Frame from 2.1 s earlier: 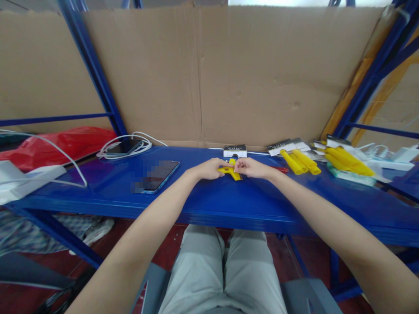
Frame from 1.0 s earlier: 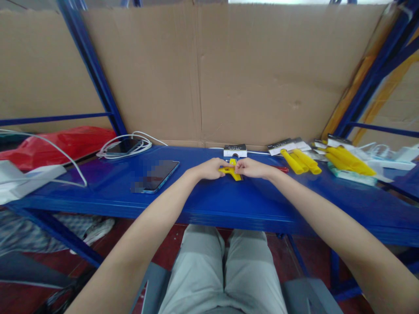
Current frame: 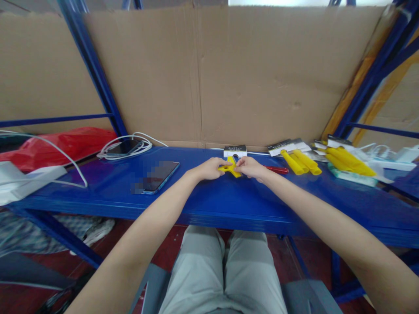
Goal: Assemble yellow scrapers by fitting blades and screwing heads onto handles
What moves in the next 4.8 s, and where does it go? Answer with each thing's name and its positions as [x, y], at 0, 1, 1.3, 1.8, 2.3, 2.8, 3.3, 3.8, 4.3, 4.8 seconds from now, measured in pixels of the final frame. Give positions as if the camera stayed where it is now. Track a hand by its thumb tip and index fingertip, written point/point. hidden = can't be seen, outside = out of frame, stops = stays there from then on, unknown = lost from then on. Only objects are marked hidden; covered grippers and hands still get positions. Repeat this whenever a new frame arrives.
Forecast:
yellow scraper: [229, 168] [233, 161] [234, 159] [234, 159] [229, 155] [229, 157] [230, 157] [231, 157] [233, 155] [235, 155]
left hand: [223, 173]/[233, 167] [224, 165]/[236, 160] [224, 165]/[237, 162] [225, 164]/[236, 162] [219, 162]/[231, 158] [220, 164]/[232, 160] [221, 163]/[233, 160] [220, 163]/[233, 158] [222, 162]/[235, 156] [223, 160]/[238, 156]
right hand: [234, 169]/[235, 168] [235, 164]/[235, 163] [235, 165]/[234, 164] [235, 164]/[234, 164] [236, 162]/[233, 163] [236, 165]/[234, 166] [236, 164]/[236, 165] [236, 162]/[239, 157] [234, 161]/[240, 152] [235, 162]/[240, 153]

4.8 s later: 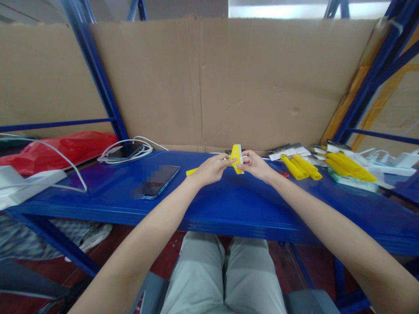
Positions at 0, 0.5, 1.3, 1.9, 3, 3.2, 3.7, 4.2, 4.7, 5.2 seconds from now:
left hand: [224, 165]/[238, 161] [225, 167]/[238, 162] [226, 168]/[239, 166] [227, 168]/[239, 166] [227, 168]/[240, 165] [227, 169]/[240, 164] [226, 169]/[240, 164] [227, 169]/[240, 165] [228, 171]/[246, 168] [227, 172]/[241, 169]

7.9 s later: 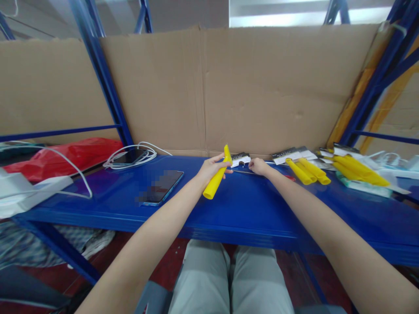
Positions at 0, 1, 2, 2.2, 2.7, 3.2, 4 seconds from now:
yellow scraper: [219, 175] [222, 181] [225, 185] stops
left hand: [231, 164]/[226, 152] [236, 172]/[233, 164] [239, 176]/[238, 167] [238, 176]/[237, 168] [237, 178]/[238, 171] stops
right hand: [250, 167]/[247, 168] [248, 159]/[246, 161] [236, 164]/[240, 166] [236, 165]/[240, 166] [236, 169]/[238, 168] stops

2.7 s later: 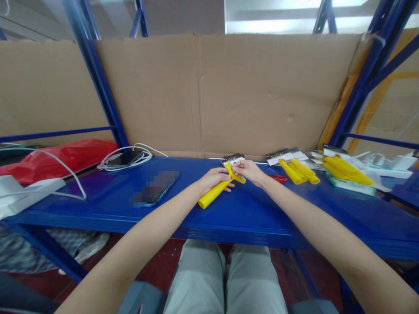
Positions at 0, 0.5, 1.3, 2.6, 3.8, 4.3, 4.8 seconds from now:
yellow scraper: [220, 187] [220, 188] [219, 187] [215, 180] [210, 181] stops
red-handled screwdriver: [276, 178] [276, 178] [276, 178] [267, 177] [263, 172] stops
left hand: [231, 179]/[232, 172] [233, 178]/[233, 173] [234, 178]/[234, 173] [224, 171]/[225, 163] [217, 171]/[218, 164] stops
right hand: [230, 170]/[232, 169] [230, 169]/[232, 170] [229, 171]/[234, 170] [263, 177]/[268, 178] [256, 175]/[263, 176] stops

